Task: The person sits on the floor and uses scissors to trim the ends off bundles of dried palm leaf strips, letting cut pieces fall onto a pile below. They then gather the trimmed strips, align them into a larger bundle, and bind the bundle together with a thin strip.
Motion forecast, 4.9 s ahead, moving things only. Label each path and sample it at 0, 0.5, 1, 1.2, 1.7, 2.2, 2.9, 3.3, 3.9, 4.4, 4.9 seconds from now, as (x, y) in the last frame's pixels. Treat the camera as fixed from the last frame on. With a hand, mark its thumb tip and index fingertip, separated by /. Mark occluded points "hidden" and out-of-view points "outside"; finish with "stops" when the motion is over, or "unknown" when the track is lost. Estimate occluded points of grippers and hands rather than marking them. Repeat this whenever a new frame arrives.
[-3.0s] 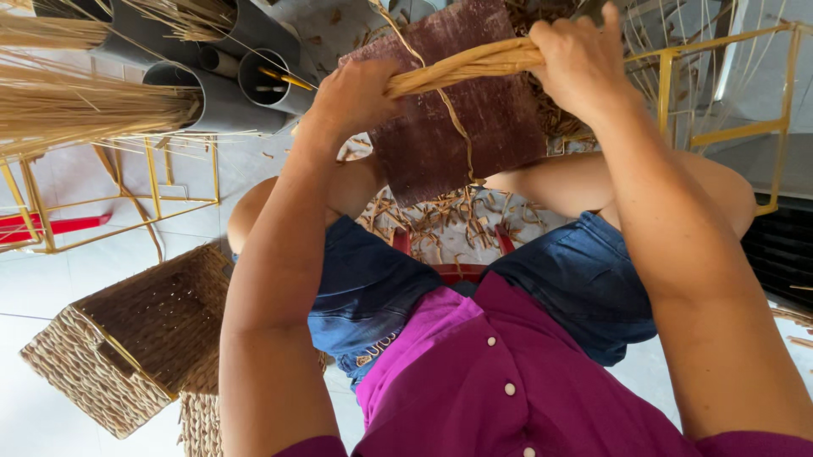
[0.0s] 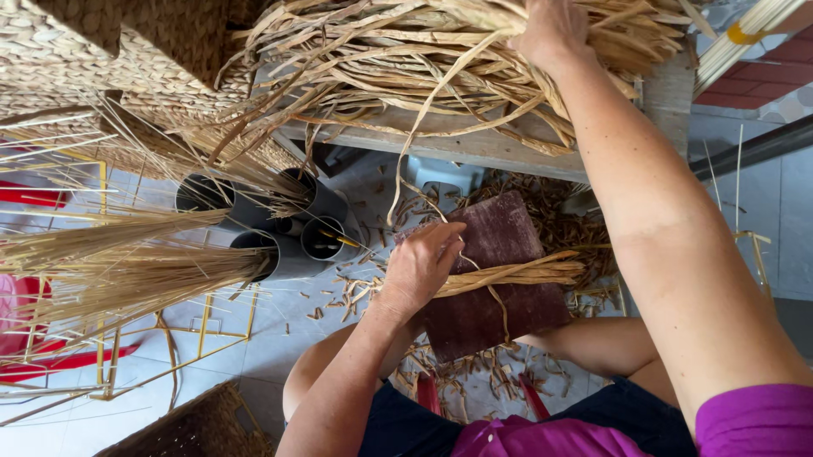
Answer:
bundle of dried leaf strips: (489, 28) (519, 43) (581, 75) (629, 99) (516, 252) (599, 309) (559, 329) (543, 343) (535, 358) (546, 385) (539, 396)
left hand: (460, 245)/(459, 226) (455, 243)/(454, 224) (475, 249)/(474, 229) (501, 261)/(458, 184) (554, 289)/(537, 247) (589, 394)/(533, 265) (573, 362)/(543, 291) (574, 387)/(571, 324) (553, 400)/(586, 348) (553, 422)/(575, 373) (539, 437)/(582, 392)

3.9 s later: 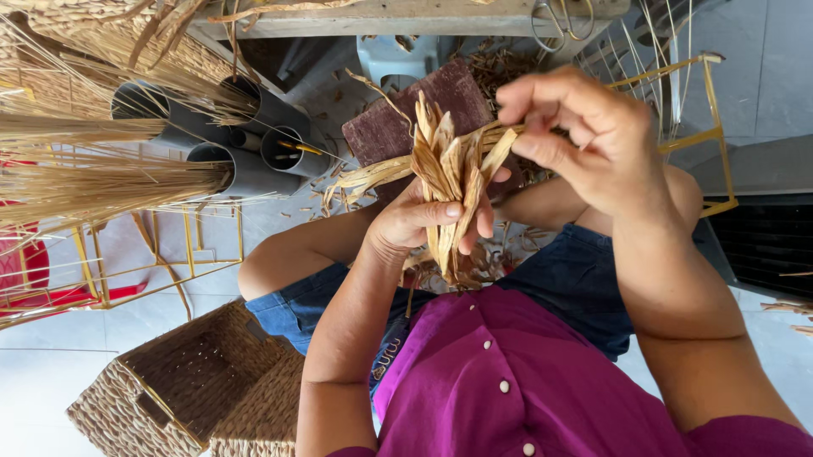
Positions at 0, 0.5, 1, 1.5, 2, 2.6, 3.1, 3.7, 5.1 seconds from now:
bundle of dried leaf strips: (450, 184) (452, 198) (454, 215) (467, 196) (464, 179) (483, 190) (460, 100) (424, 152) (432, 166)
left hand: (461, 212)/(501, 172) (466, 233)/(494, 199) (457, 249)/(500, 212) (482, 228)/(508, 201) (487, 201)/(505, 188) (512, 203)/(515, 187) (323, 155)/(314, 122) (385, 189)/(364, 135) (419, 151)/(413, 127)
right hand: (528, 137)/(527, 93) (488, 193)/(495, 164) (492, 183)/(486, 173) (530, 169)/(497, 82) (508, 156)/(517, 129) (514, 193)/(495, 125) (600, 100)/(624, 65) (500, 151)/(491, 110) unknown

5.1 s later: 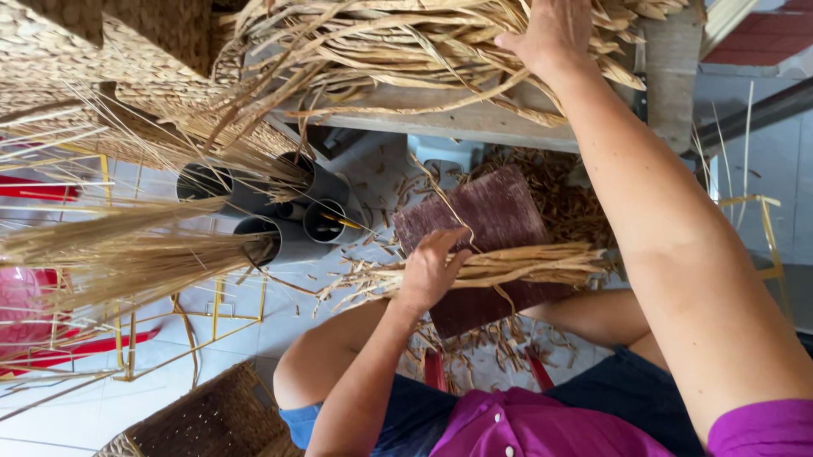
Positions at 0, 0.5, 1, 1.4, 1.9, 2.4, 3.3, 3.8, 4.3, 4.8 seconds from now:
bundle of dried leaf strips: hidden hidden hidden (490, 13) (534, 3) outside (426, 89) (423, 120) (425, 130) (450, 135)
left hand: (467, 253)/(463, 229) (463, 250)/(462, 230) (464, 248)/(462, 229) (464, 250)/(463, 230) (473, 177)/(462, 130) (481, 129)/(474, 93) (447, 103)/(453, 66) (438, 121)/(455, 110) (412, 95)/(425, 88) (399, 16)/(417, 28)

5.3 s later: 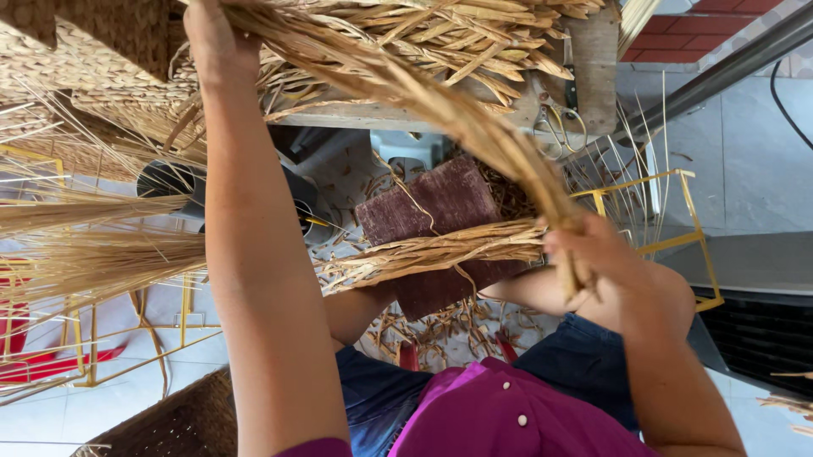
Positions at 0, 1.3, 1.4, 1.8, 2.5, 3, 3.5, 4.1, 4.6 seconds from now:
bundle of dried leaf strips: (413, 91) (500, 168) (490, 164) (451, 178) (450, 211) (504, 283) (475, 303) (488, 312) (491, 315)
left hand: outside (433, 317)/(436, 300) (427, 324)/(401, 298) (402, 271)/(421, 246) (389, 232)/(373, 199) (484, 287)/(470, 269) (504, 327)/(494, 262) (513, 343)/(514, 278) (519, 335)/(520, 281)
right hand: (554, 240)/(545, 225) (481, 234)/(466, 205) (471, 240)/(458, 206) (481, 243)/(462, 187) (574, 274)/(513, 144) (494, 284)/(483, 261) (559, 339)/(517, 198) (594, 355)/(501, 237) (581, 341)/(506, 241)

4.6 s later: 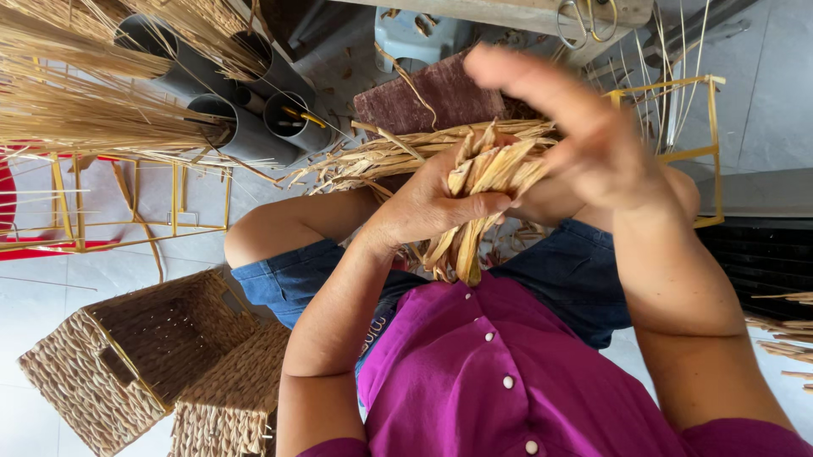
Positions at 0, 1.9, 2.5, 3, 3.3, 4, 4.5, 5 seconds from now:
bundle of dried leaf strips: (480, 188) (480, 77) (450, 133) (425, 139) stops
thin binding strip: (432, 117) (432, 117) (432, 117) (432, 117) (426, 50) (452, 78) (449, 90) (449, 90)
left hand: (505, 207)/(515, 156) (311, 100)/(319, 64) (451, 183)/(454, 102) (455, 156)/(461, 130) (457, 164)/(460, 143) (459, 174)/(466, 123) (477, 161)/(468, 104) (459, 103)/(453, 81)
right hand: (568, 162)/(505, 71) (664, 65)/(658, 69) (553, 105)/(556, 114) (457, 101)/(455, 91) (421, 98)/(432, 96) (456, 76)/(476, 49) outside unknown

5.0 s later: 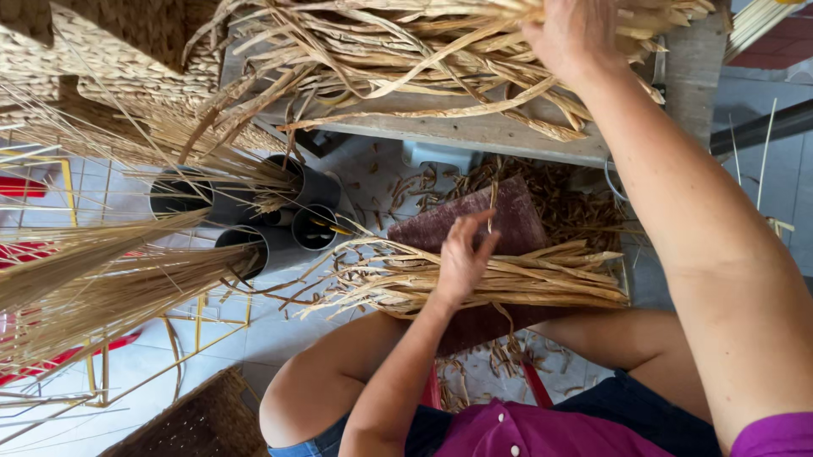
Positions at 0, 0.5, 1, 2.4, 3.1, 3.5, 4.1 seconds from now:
bundle of dried leaf strips: hidden (421, 58) (417, 89) (363, 126) (372, 130) (427, 270) (443, 439)
left hand: (497, 231)/(491, 209) (476, 132)/(475, 120) (463, 113)/(463, 110) (399, 143)/(397, 117) (437, 129)/(423, 91) (338, 283)/(345, 199) outside

